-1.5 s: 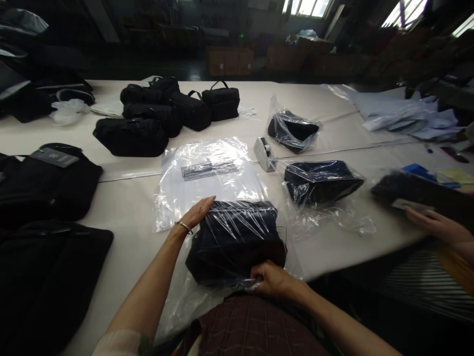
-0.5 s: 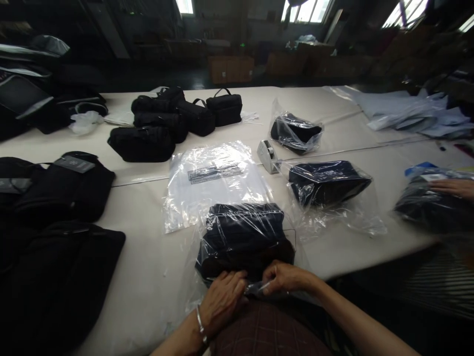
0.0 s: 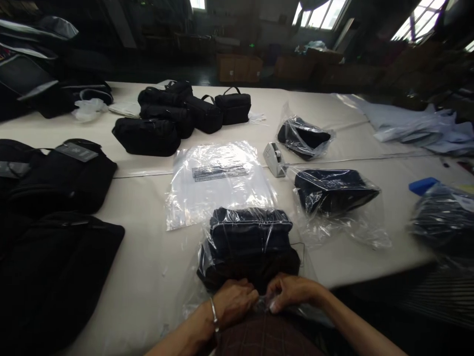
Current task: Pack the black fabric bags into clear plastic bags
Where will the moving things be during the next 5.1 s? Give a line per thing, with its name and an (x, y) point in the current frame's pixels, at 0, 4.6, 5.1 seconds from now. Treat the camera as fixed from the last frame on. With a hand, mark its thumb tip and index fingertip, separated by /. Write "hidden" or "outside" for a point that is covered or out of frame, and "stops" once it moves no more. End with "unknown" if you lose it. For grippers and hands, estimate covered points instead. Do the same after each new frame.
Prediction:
black fabric bag with white tag: (248, 247) (270, 250) (270, 245)
clear plastic bag: (247, 255) (283, 245) (286, 244)
left hand: (252, 305)/(249, 305) (250, 237)/(256, 220) (254, 226)/(254, 220)

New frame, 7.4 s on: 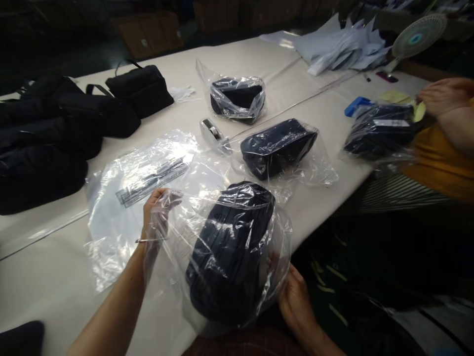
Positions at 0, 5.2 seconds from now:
clear plastic bag: (221, 247) (145, 205)
left hand: (175, 193)/(171, 193) (109, 255)/(115, 256)
right hand: (280, 263)/(274, 258) (222, 213)/(227, 214)

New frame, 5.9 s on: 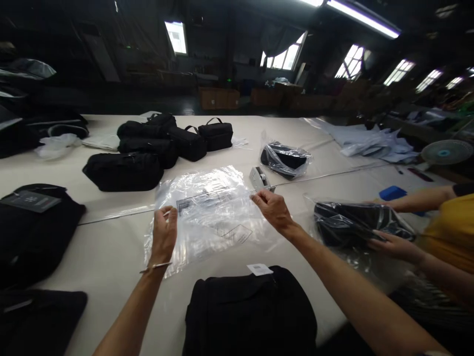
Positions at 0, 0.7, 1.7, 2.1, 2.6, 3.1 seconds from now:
clear plastic bag: (211, 218) (208, 223) (203, 230) (201, 226) (206, 222) (208, 222)
left hand: (178, 206)/(176, 207) (178, 209)/(173, 195) (164, 210)/(161, 210) (163, 212)/(158, 204) (194, 251)/(203, 244) (169, 212)/(171, 213)
right hand: (252, 195)/(257, 203) (275, 237)/(268, 217) (237, 232)/(234, 228) (232, 217)/(232, 218) (229, 246)/(226, 247) (249, 196)/(252, 196)

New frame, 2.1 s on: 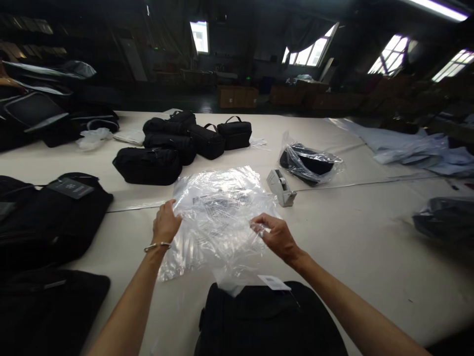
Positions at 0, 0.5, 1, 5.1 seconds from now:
black fabric bag with white tag: (268, 322) (268, 322) (268, 322) (319, 252)
clear plastic bag: (218, 229) (223, 225) (226, 227) (306, 246)
left hand: (181, 211)/(177, 201) (210, 255)/(219, 248) (187, 212)/(189, 213) unknown
right hand: (252, 225)/(251, 225) (246, 254)/(243, 255) (271, 202)/(273, 202) (366, 326)/(361, 318)

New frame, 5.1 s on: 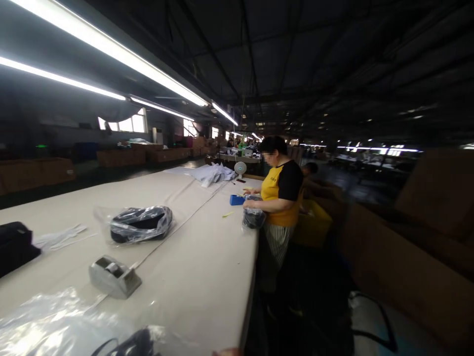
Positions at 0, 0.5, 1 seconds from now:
black fabric bag with white tag: (133, 346) (177, 286) (209, 242)
clear plastic bag: (141, 342) (171, 287) (196, 242)
right hand: (210, 347)/(210, 341) (229, 248)/(227, 245) (237, 203)/(236, 202)

